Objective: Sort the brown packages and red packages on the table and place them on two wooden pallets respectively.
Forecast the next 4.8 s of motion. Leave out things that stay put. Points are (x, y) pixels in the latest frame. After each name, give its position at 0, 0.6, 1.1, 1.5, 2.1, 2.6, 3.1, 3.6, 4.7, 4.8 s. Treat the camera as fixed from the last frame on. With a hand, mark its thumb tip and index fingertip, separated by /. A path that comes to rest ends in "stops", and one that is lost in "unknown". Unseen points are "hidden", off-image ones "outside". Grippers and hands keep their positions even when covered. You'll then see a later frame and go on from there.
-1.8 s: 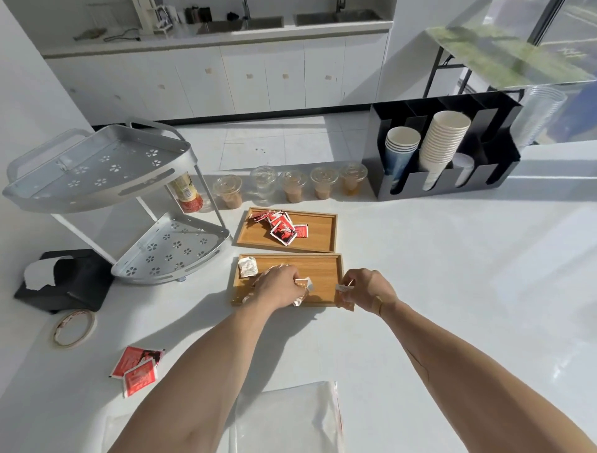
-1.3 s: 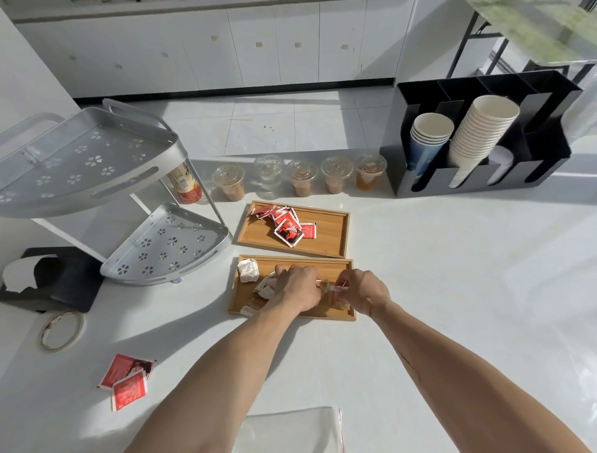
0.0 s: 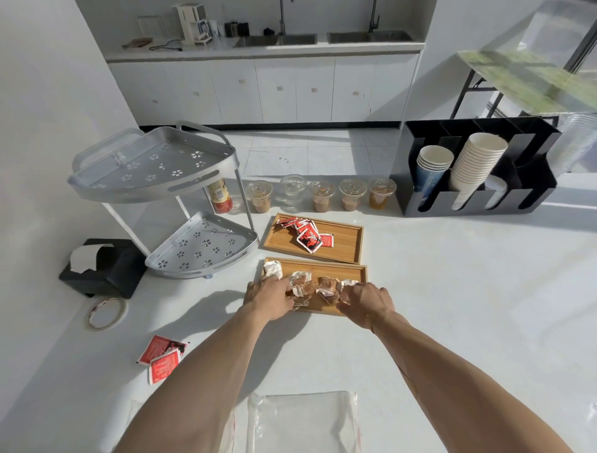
bunch of red packets: (160, 359) (160, 359) (160, 359) (165, 357) (158, 358) (160, 347) (167, 343) (214, 317) (306, 270) (309, 264)
red and black packet: (176, 347) (176, 347) (176, 347) (176, 347) (178, 350) (207, 348) (214, 360) (276, 327) (360, 278) (358, 272)
left hand: (292, 298)/(289, 286) (185, 363)/(187, 353) (130, 377)/(133, 364) (163, 374)/(159, 352) (156, 371)/(158, 353) (153, 350)/(149, 345) (156, 351)/(154, 338) (203, 321)/(213, 315) (305, 270)/(308, 262) (307, 264)/(310, 257)
right hand: (338, 299)/(345, 295) (253, 341)/(260, 333) (195, 340)/(195, 332) (189, 339)/(189, 334) (189, 342)/(188, 339) (213, 348)/(218, 337) (220, 355)/(221, 346) (279, 325)/(277, 315) (361, 271)/(361, 270) (359, 265)/(360, 265)

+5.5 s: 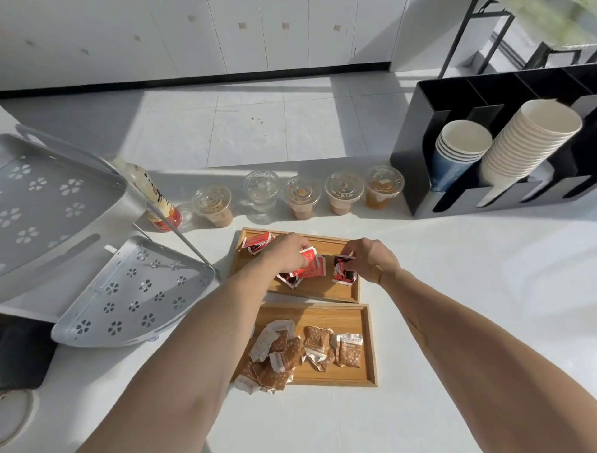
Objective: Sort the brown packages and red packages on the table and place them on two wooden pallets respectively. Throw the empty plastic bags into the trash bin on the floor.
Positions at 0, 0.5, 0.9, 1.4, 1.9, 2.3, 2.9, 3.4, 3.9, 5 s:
left hand: (304, 262)/(309, 247) (311, 257)/(311, 239) (307, 270)/(301, 250) (229, 395)/(226, 363) outside outside outside outside outside outside
right hand: (340, 260)/(342, 254) (344, 258)/(346, 247) (344, 278)/(347, 265) (334, 379)/(333, 360) outside outside outside outside outside outside

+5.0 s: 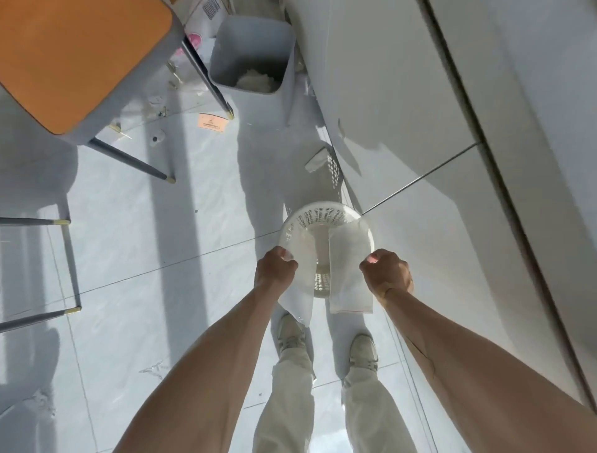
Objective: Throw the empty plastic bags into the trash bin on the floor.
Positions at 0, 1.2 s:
clear plastic zip bag: (298, 278) (316, 257)
clear plastic zip bag: (350, 267) (339, 256)
left hand: (292, 264)/(292, 260) (306, 248)/(299, 238)
right hand: (368, 264)/(362, 258) (345, 249)/(344, 241)

